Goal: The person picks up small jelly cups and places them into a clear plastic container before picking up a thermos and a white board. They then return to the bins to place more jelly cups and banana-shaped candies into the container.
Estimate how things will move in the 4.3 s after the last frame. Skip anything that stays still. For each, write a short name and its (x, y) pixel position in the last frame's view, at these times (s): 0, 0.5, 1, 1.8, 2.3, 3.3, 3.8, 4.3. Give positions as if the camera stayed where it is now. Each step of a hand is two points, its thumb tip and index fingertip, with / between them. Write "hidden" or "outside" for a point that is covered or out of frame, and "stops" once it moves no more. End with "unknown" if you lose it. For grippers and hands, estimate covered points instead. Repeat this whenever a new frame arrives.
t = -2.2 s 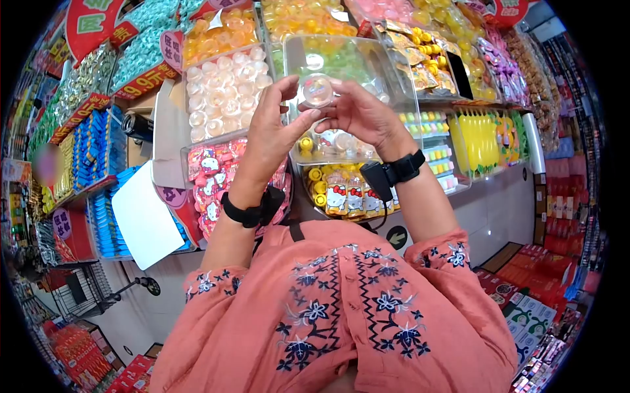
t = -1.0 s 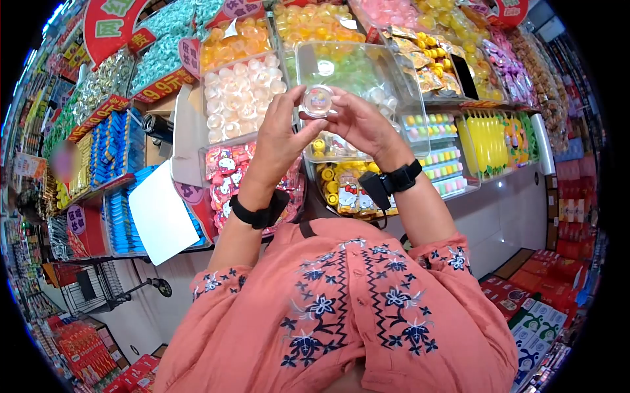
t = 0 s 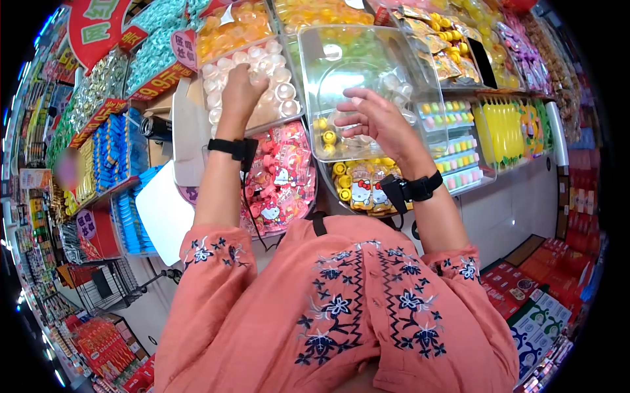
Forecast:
small clear jelly cup: hidden hidden hidden hidden (369, 74) (332, 109) (253, 91) (276, 100)
left hand: (264, 80)/(246, 65) (277, 82)/(264, 78) (273, 78)/(254, 72) (293, 119)/(285, 109) (295, 121)/(289, 111) (342, 125)/(321, 88) (266, 91)/(245, 79) (281, 102)/(267, 93)
right hand: (356, 101)/(346, 95) (360, 104)/(350, 100) (382, 92)/(373, 87) (387, 84)/(388, 79) (365, 70)/(366, 73) (353, 94)/(332, 112) (355, 103)/(341, 107) (360, 109)/(347, 113)

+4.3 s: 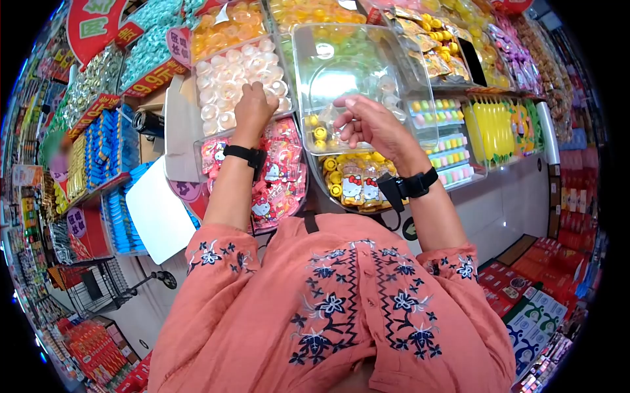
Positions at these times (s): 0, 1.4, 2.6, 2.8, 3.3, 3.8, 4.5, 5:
small clear jelly cup: hidden (325, 112) (298, 95) (297, 96) (291, 114) (234, 95) hidden hidden
left hand: (273, 98)/(260, 88) (271, 114)/(260, 104) (298, 113)/(282, 83) (298, 115)/(282, 85) (306, 122)/(284, 95) (243, 99)/(225, 80) (252, 111)/(244, 93) (246, 105)/(237, 88)
right hand: (351, 101)/(338, 106) (325, 120)/(324, 104) (307, 110)/(296, 71) (304, 114)/(293, 79) (300, 128)/(288, 94) (314, 115)/(314, 83) (318, 120)/(317, 91) (321, 120)/(319, 91)

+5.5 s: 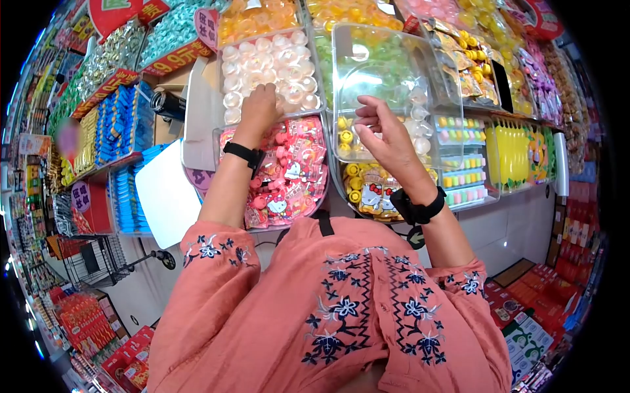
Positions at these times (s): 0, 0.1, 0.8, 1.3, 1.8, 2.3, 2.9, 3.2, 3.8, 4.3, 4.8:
small clear jelly cup: hidden hidden hidden hidden hidden hidden (412, 90) (408, 89) (377, 83) (349, 101) (332, 110)
left hand: (279, 108)/(273, 90) (278, 104)/(274, 90) (228, 73)/(226, 71) (229, 74)/(229, 73) (227, 75)/(228, 70) (277, 68)/(275, 59) (336, 129)/(337, 118) (334, 133)/(335, 124) (345, 114)/(334, 93) (354, 121)/(336, 85) (339, 125)/(321, 89)
right hand: (359, 129)/(362, 100) (359, 128)/(361, 101) (361, 125)/(360, 101) (363, 128)/(362, 105) (370, 128)/(369, 107) (452, 78)/(449, 69) (414, 96)/(417, 86) (409, 95)/(412, 84) (383, 74)/(369, 74) (367, 91)/(349, 89) (344, 104)/(333, 95)

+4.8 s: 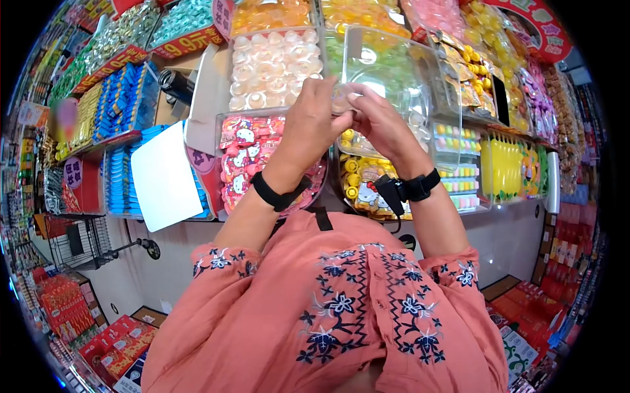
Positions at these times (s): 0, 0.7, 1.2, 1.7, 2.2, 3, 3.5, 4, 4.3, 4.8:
small clear jelly cup: (342, 100) (245, 85) hidden hidden hidden hidden hidden hidden hidden hidden
small clear jelly cup: hidden hidden hidden hidden (418, 103) (413, 97) (388, 103) (434, 144) (453, 175) (457, 202)
left hand: (347, 115)/(335, 79) (253, 89)/(237, 71) (252, 93)/(237, 78) (263, 77)/(246, 64) (333, 100)/(325, 85) (348, 106)/(345, 93) (383, 115)/(381, 100) (429, 161)/(422, 128) (450, 189)/(443, 158) (450, 216)/(448, 190)
right hand: (354, 96)/(343, 88) (372, 99)/(360, 92) (373, 104)/(362, 97) (424, 76)/(413, 71) (413, 110)/(418, 100) (408, 94)/(408, 94) (395, 122)/(401, 88) (436, 171)/(451, 129) (455, 201)/(467, 164) (457, 224)/(466, 188)

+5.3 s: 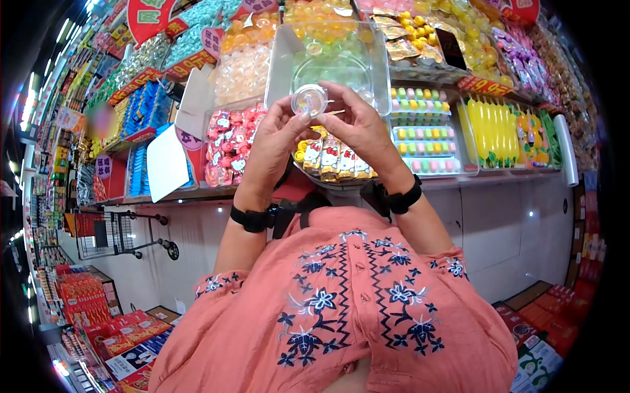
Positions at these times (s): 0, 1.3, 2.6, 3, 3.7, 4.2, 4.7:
small clear jelly cup: (309, 100) (290, 64) (297, 50) (291, 49) (286, 55) (278, 44) (249, 34)
left hand: (306, 113)/(307, 97) (293, 76)/(283, 68) (290, 59)/(288, 50) (276, 50)/(284, 47) (274, 55)/(285, 51) (282, 54)/(277, 28) (253, 35)/(245, 28)
right hand: (321, 116)/(321, 89) (306, 57)/(293, 57) (308, 43)/(306, 44) (298, 47)/(303, 51) (293, 54)/(297, 60) (286, 46)/(292, 52) (302, 36)/(300, 40)

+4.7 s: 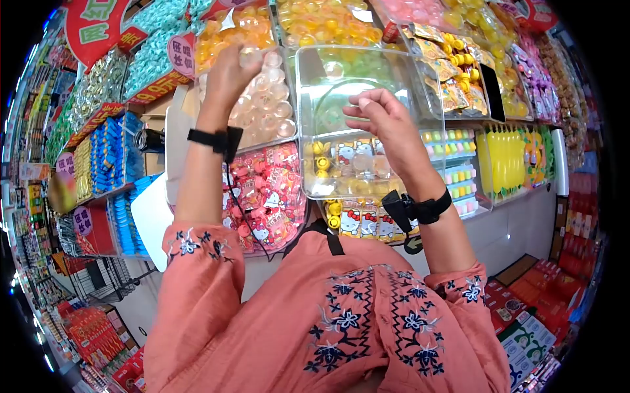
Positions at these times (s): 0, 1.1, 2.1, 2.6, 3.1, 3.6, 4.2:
small clear jelly cup: hidden hidden hidden (421, 159) (451, 191) (456, 209) (460, 223)
left hand: (258, 62)/(242, 47) (266, 48)/(251, 37) (315, 184)/(305, 161) (378, 198)/(366, 172) (446, 213)/(439, 185) (449, 227)/(446, 200) (451, 242)/(451, 215)
right hand: (365, 99)/(356, 100) (402, 102)/(397, 100) (397, 154)/(394, 145) (423, 169)/(413, 139) (449, 206)/(457, 168) (451, 225)/(463, 188) (456, 235)/(472, 204)

